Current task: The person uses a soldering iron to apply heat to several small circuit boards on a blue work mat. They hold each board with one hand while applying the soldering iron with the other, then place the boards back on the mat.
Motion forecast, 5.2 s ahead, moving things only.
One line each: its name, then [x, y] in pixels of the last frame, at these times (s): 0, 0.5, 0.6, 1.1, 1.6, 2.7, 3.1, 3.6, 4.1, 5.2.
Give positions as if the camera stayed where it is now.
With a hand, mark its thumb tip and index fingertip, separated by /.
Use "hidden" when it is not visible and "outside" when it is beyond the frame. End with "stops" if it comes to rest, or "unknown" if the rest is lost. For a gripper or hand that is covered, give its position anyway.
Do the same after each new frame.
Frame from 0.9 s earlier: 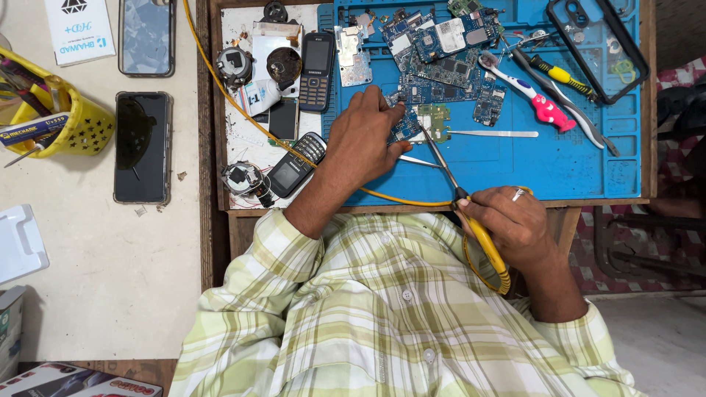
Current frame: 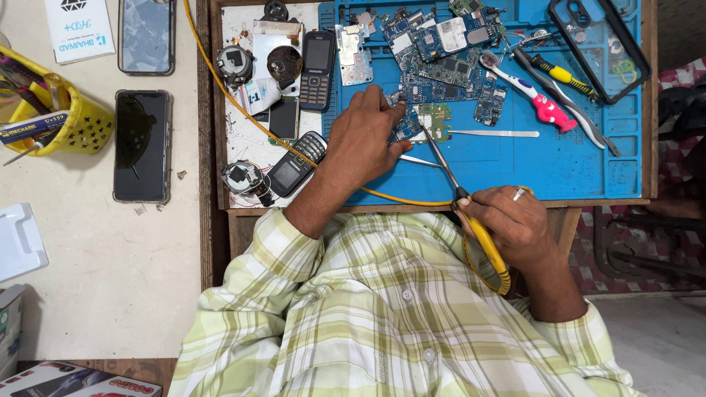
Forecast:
yellow soldering iron: [472, 218] [474, 217] [478, 214] [538, 187] [568, 171] [566, 166] [624, 167] [608, 161] [605, 158] [588, 166]
blue circuit board with silver shield and keypad contacts: [455, 35] [455, 35] [455, 35] [455, 35] [455, 35] [455, 35] [462, 32] [453, 13] [449, 12] [435, 27]
left hand: [408, 152]/[400, 108] [407, 152]/[401, 108] [408, 151]/[401, 109] [408, 149]/[402, 107] [406, 145]/[395, 116] [414, 149]/[413, 109] [442, 64]/[453, 64] [433, 29]/[438, 9] [455, 15]/[422, 11] [447, 38]/outside
right hand: [458, 219]/[465, 204] [459, 215]/[470, 203] [462, 209]/[474, 199] [509, 178]/[528, 168] [557, 177]/[560, 153] [557, 161]/[559, 142] [638, 168]/[632, 152] [620, 165]/[613, 150] [614, 162]/[609, 148] [590, 169]/[580, 144]

